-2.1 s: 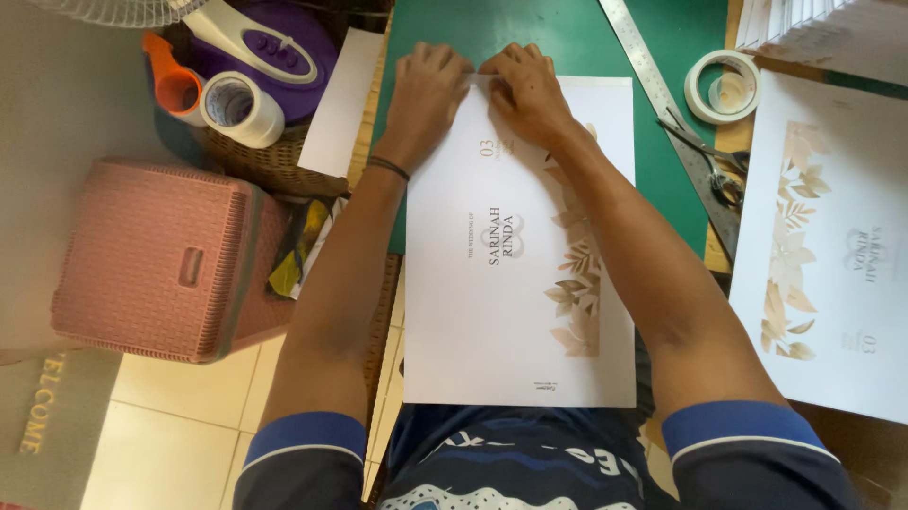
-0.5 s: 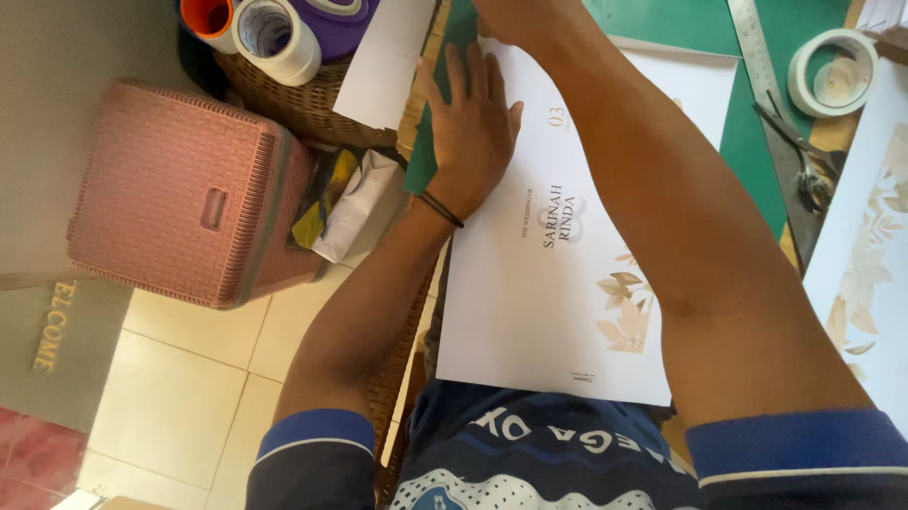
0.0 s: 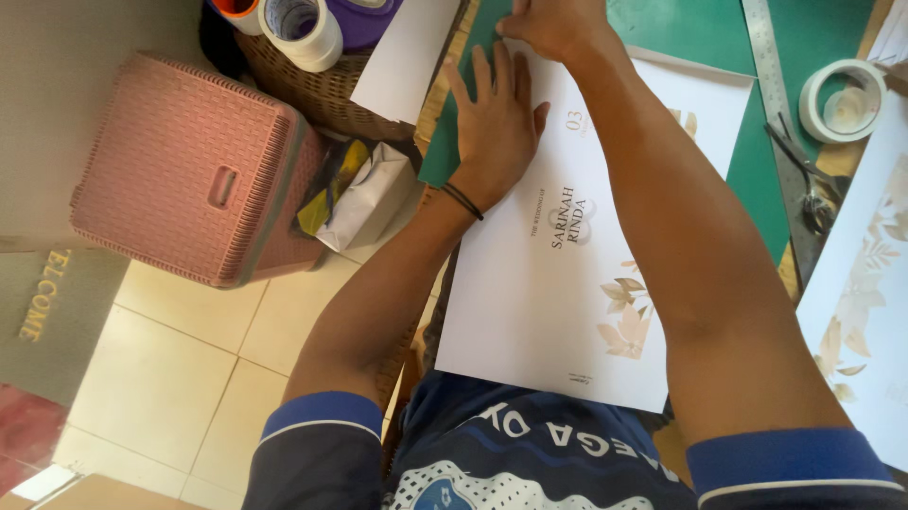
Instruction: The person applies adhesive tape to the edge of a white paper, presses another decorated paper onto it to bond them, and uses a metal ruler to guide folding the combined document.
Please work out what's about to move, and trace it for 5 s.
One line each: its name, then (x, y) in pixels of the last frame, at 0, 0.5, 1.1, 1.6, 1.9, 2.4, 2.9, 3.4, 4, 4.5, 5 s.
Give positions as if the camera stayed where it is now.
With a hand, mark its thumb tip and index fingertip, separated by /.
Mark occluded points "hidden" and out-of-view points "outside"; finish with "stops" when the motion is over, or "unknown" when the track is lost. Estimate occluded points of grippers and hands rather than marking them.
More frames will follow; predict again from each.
floral wedding-print paper sheets: (586, 224) (590, 227) (586, 237) (582, 235) (591, 240) (590, 235) (588, 232) (582, 231) (583, 232) (580, 238) (693, 56)
left hand: (542, 104)/(515, 55) (542, 108)/(516, 58) (553, 107)/(518, 65) (551, 106)/(516, 55) (548, 115)/(517, 63) (550, 110)/(522, 57) (574, 78)/(570, 43) (549, 95)/(514, 41) (542, 106)/(521, 44) (556, 112)/(518, 44) (516, 79)/(538, 68)

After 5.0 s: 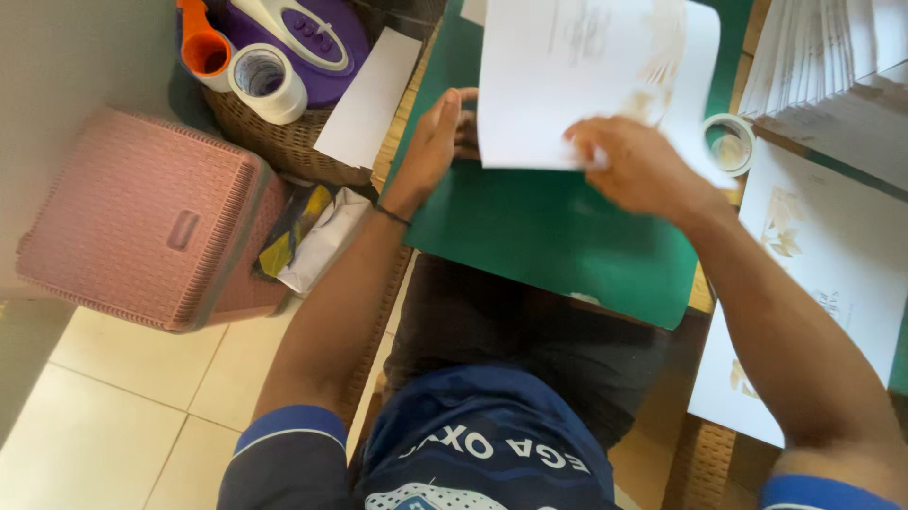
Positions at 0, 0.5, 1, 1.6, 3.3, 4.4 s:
floral wedding-print paper sheets: (596, 78) (545, 227) (541, 238) (546, 228) (528, 220) (525, 231)
left hand: (463, 99)/(481, 96) (477, 118)/(468, 92) (476, 112)/(470, 81) (504, 92)/(509, 78) (481, 131)/(450, 89) (489, 136)/(455, 85)
right hand: (590, 165)/(577, 145) (574, 234)/(565, 202) (530, 80)/(525, 78) (521, 95)/(528, 92) unknown

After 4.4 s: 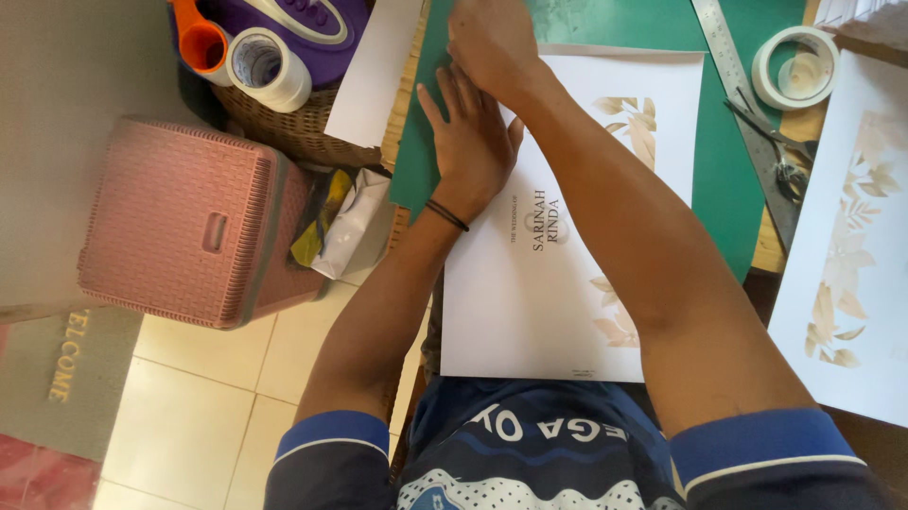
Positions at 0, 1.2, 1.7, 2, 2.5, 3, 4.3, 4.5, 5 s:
floral wedding-print paper sheets: (567, 220) (568, 265) (569, 280) (564, 268) (562, 283) (543, 237) (550, 115) (544, 106) (551, 97)
long metal ruler: (745, 102) (745, 102) (745, 102) (745, 102) (745, 102) (745, 102) (567, 123) (564, 119) (570, 108)
left hand: (520, 117)/(474, 64) (517, 126)/(495, 76) (505, 104)/(498, 65) (487, 99)/(489, 56) (541, 205)/(509, 144) (519, 399)/(571, 323) (520, 29)/outside (517, 38)/outside (522, 34)/outside

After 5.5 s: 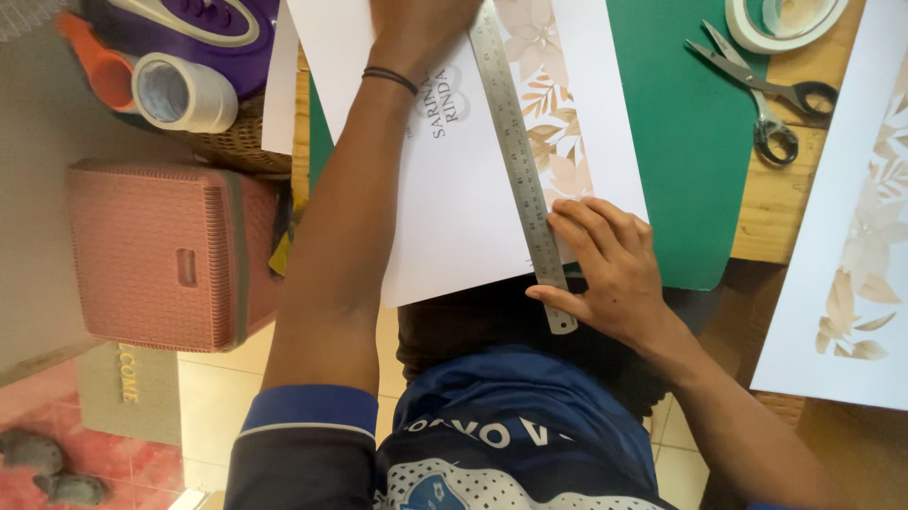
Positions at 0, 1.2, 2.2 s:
long metal ruler: (509, 116) (503, 148) (528, 115)
right hand: (527, 292)/(556, 217) (524, 294)/(546, 233) (790, 182)/(732, 156)

